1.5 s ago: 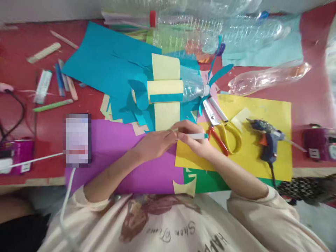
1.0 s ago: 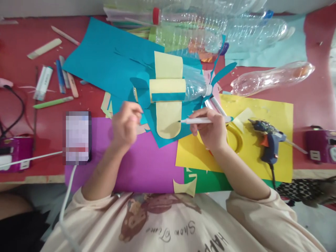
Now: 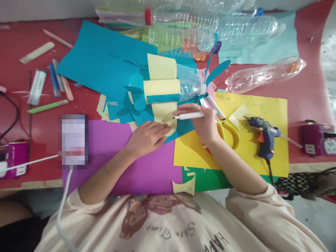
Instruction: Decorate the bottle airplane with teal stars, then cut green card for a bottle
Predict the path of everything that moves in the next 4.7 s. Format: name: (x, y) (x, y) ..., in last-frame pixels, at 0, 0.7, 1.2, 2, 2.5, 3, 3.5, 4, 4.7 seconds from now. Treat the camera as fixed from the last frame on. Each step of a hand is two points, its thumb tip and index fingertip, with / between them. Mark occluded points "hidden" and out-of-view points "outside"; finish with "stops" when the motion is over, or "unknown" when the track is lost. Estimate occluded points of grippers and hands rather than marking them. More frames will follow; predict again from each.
white marker with teal end: (192, 115) (188, 116) (204, 109) (177, 116) (174, 118) (177, 117) (186, 115) (195, 115) (198, 115)
bottle airplane with yellow wings: (167, 90) (170, 97) stops
left hand: (166, 135)/(172, 129) (161, 130)/(165, 116) (163, 128)/(165, 112) (163, 133)/(162, 111) stops
right hand: (203, 100)/(180, 110) (195, 103)/(177, 112) (195, 97)/(187, 112) (165, 119)/(167, 119) (164, 121)/(163, 122) (167, 120)/(168, 122) (177, 118)/(177, 120) (184, 116)/(186, 119) (189, 116)/(192, 119)

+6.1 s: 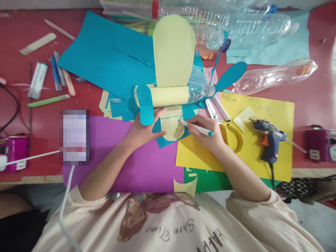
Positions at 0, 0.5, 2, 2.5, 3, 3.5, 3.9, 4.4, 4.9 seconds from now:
white marker with teal end: (197, 128) (190, 136) (198, 123) (187, 117) (187, 116) (186, 117) (187, 119) (187, 124) (185, 129)
right hand: (186, 126)/(188, 128) (180, 133)/(181, 137) (184, 121)/(184, 123) (180, 118)/(179, 115) (179, 118)/(177, 114) (178, 118)/(176, 115) (178, 119)/(176, 119) (178, 123)/(176, 125) (176, 128)/(176, 131)

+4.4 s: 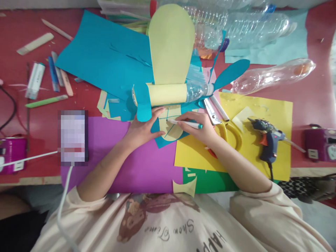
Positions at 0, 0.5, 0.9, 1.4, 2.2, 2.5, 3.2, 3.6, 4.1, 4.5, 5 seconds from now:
white marker with teal end: (186, 124) (184, 129) (184, 132) (182, 137) (186, 116) (186, 117) (191, 125) (196, 128) (197, 130) (200, 125) (177, 125)
right hand: (176, 123)/(175, 125) (175, 128)/(174, 131) (174, 132)/(175, 136) (172, 138)/(173, 142) (178, 117)/(176, 114) (178, 117)/(175, 114) (183, 123)/(183, 128) (188, 126)/(191, 133) (189, 129)/(193, 135) (192, 120)/(188, 125) (170, 127)/(166, 123)

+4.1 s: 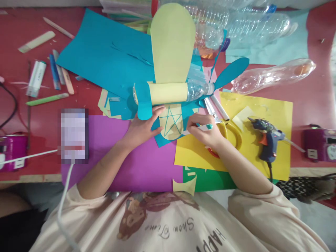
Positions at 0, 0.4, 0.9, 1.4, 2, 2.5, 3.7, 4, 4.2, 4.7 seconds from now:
white marker with teal end: (197, 129) (200, 124) (178, 124) (178, 124) (189, 128) (196, 128) (189, 114) (188, 114) (189, 113) (188, 116)
right hand: (190, 128)/(193, 134) (193, 119)/(188, 124) (170, 126)/(166, 122) (170, 126)/(166, 124) (180, 127)/(179, 132) (188, 127)/(189, 134) (180, 112)/(177, 112) (179, 113)/(176, 113) (180, 112)/(177, 113) (180, 115)/(177, 117)

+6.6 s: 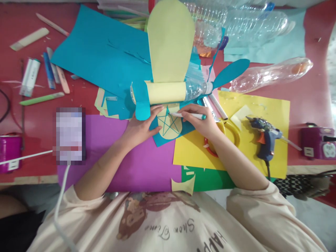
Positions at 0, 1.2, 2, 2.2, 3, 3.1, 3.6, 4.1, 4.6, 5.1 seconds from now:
white marker with teal end: (188, 115) (188, 117) (190, 114) (186, 121) stops
right hand: (180, 113)/(178, 116) (180, 114)/(177, 118) (183, 110)/(175, 112) (178, 117)/(173, 121) (174, 122)/(173, 122) (174, 123)/(173, 124) (174, 125)/(172, 126) (175, 119)/(174, 120) (174, 126)/(174, 127) (176, 123)/(174, 124)

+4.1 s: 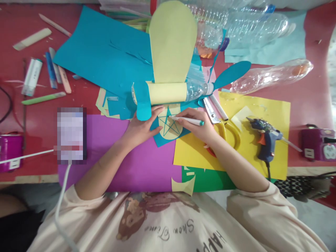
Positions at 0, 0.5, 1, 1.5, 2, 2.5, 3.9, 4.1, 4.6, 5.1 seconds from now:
right hand: (176, 119)/(175, 121) (175, 126)/(175, 128) (177, 123)/(174, 125) (177, 120)/(176, 122) (176, 124)/(176, 126) (178, 120)/(177, 122) (177, 125)/(177, 128) (180, 117)/(180, 120) (178, 123)/(177, 126) (181, 117)/(180, 120)

